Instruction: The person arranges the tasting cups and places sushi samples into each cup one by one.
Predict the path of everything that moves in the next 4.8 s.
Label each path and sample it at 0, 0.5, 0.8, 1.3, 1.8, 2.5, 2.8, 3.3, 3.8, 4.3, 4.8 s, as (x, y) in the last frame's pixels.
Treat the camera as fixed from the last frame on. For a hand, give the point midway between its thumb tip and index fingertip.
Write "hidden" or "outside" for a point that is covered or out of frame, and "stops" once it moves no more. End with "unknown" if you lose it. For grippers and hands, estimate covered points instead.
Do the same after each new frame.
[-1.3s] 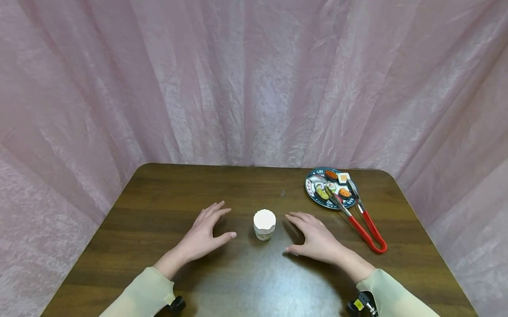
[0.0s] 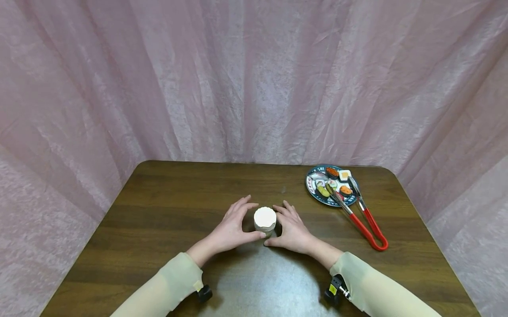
green patterned paper cup: (265, 219) (265, 219) (265, 219) (266, 219) (266, 218) (266, 218) (266, 218) (265, 217) (260, 207) (249, 196) (245, 193)
left hand: (259, 219) (262, 218) (263, 218) (264, 218) (265, 216) (265, 215) (265, 216) (265, 217) (260, 207) (249, 196) (245, 194)

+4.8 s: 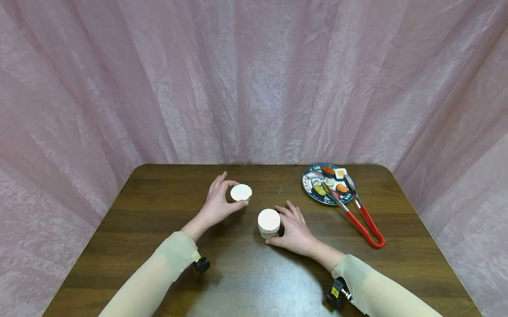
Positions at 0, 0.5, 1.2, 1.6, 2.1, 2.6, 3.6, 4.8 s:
green patterned paper cup: (241, 194) (246, 190) (203, 176) (191, 176) (196, 179) (199, 179) stops
left hand: (241, 194) (244, 188) (203, 174) (190, 175) (193, 177) (197, 181) (192, 173) (249, 205)

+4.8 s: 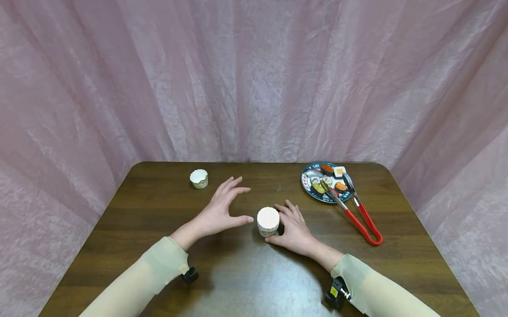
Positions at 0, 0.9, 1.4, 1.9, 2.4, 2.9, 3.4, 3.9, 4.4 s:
white patterned paper cup: (268, 219) (268, 219) (268, 219) (268, 217) (268, 214) (262, 202) (233, 182) (222, 175) (223, 177)
left hand: (248, 203) (266, 218) (267, 219) unknown

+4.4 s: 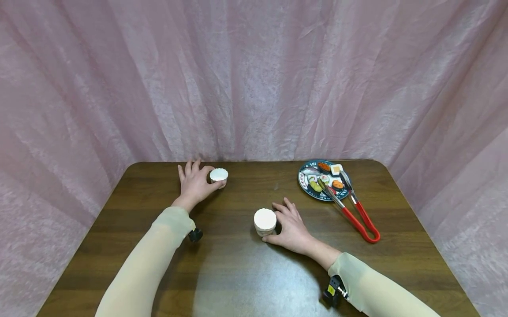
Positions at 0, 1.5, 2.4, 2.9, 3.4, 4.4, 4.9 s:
left hand: (217, 176) (216, 176) (233, 170) (241, 184) (256, 212) (264, 218) (264, 217)

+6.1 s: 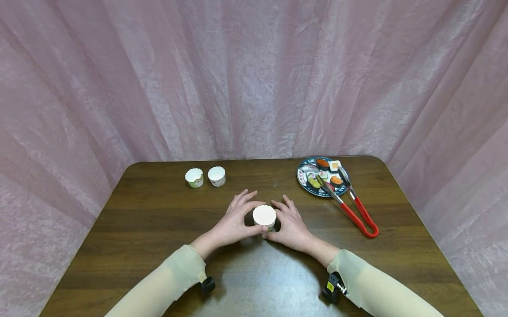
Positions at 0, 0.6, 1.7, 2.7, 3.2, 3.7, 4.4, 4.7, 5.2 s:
white patterned paper cup: (264, 217) (264, 214) (246, 193) (241, 177) stops
left hand: (263, 215) (263, 214) (246, 194) (239, 175) (238, 173) (237, 175) (236, 169) (234, 165) (239, 170)

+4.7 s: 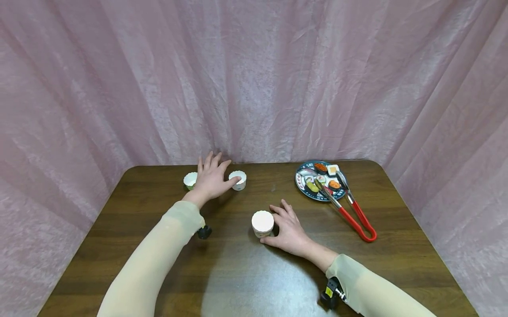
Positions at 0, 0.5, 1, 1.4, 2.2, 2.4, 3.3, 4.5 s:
left hand: (233, 169) (237, 173) (247, 193) (252, 212) (262, 220) stops

